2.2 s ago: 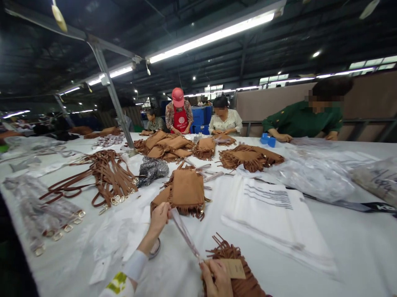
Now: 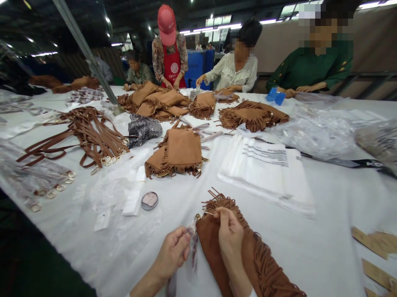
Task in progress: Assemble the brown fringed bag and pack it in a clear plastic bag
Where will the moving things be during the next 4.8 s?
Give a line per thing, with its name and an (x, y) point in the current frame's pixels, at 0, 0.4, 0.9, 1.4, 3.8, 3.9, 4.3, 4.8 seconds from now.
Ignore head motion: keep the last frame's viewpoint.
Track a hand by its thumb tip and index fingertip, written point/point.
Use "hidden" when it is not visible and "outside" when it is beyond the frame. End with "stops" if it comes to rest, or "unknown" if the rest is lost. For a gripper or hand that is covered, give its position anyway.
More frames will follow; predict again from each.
brown fringed bag with wrist strap: (246, 256) (246, 253) (241, 239) (236, 227) (236, 228) (241, 242) (248, 250) (249, 253)
long clear plastic sleeve: (176, 268) (177, 266) (187, 250) (196, 236) (196, 236) (190, 251) (184, 254) (180, 261)
right hand: (218, 212)/(212, 215) (196, 227)/(194, 224) unknown

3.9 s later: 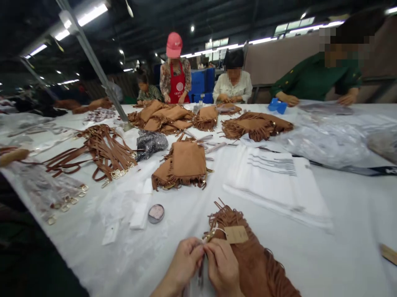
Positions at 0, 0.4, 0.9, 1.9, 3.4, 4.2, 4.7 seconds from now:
brown fringed bag with wrist strap: (249, 260) (257, 268) (258, 272) (241, 275) (250, 287) (253, 294) outside
long clear plastic sleeve: (195, 268) (190, 271) (186, 279) (180, 279) outside (183, 293) (169, 294)
left hand: (210, 245)/(203, 256) (205, 242)/(201, 253) (204, 232)/(206, 250) (196, 221)/(197, 237) unknown
right hand: (209, 250)/(204, 252) (207, 242)/(206, 238) (207, 247)/(203, 252) (204, 277)/(196, 280) (194, 257)/(194, 274) outside outside

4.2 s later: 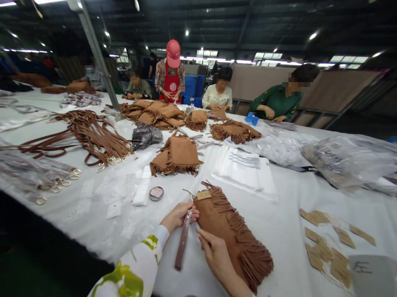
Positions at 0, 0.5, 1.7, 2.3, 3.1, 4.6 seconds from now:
brown fringed bag with wrist strap: (231, 235) (221, 238) (229, 232) (226, 238) (226, 237) (226, 234)
long clear plastic sleeve: (183, 243) (174, 242) (174, 245) (158, 262) (167, 265) (178, 260)
left hand: (193, 201)/(194, 208) (187, 210)/(190, 217) (176, 203)/(178, 215) (176, 229)/(170, 238) (177, 230)/(179, 240) (190, 218)/(190, 224)
right hand: (197, 238)/(192, 242) (202, 247)/(199, 269) (220, 231)/(211, 240) (178, 220)/(179, 231) (181, 229)/(177, 233) (186, 229)/(186, 232)

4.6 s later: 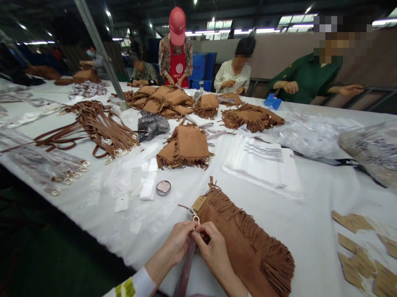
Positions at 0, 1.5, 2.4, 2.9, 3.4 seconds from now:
brown fringed bag with wrist strap: (243, 243) (242, 245) (241, 236) stops
long clear plastic sleeve: (186, 267) (182, 270) (129, 282) (182, 259) (183, 251)
left hand: (200, 222)/(200, 227) (188, 254)/(188, 274) (133, 244)/(139, 242) (177, 220)/(178, 217) (153, 214)/(161, 216)
right hand: (195, 232)/(195, 235) (196, 208)/(190, 218) (191, 214)/(194, 213) (181, 245)/(181, 253) (189, 245)/(189, 253)

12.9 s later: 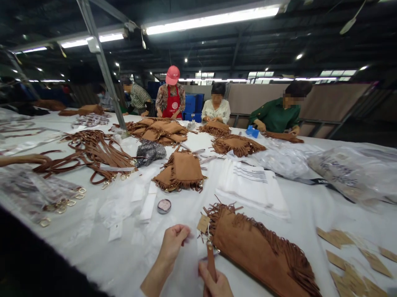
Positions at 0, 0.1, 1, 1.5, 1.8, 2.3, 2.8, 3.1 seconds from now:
brown fringed bag with wrist strap: (259, 251) (262, 257) (255, 255) (253, 257) (253, 253) stops
small clear plastic sleeve: (194, 243) (199, 249) (173, 288) (189, 293) outside outside (184, 295) (187, 288)
left hand: (192, 227)/(189, 235) (198, 235)/(193, 241) (178, 292)/(174, 295) outside (176, 295)/outside outside (187, 287)/(184, 293) (191, 280)/(189, 292)
right hand: (204, 261)/(198, 269) (207, 260)/(202, 261) (191, 287)/(192, 282) (183, 278)/(185, 280) (200, 261)/(199, 259) (194, 262)/(193, 265) (194, 263)/(192, 269) (187, 271)/(186, 282)

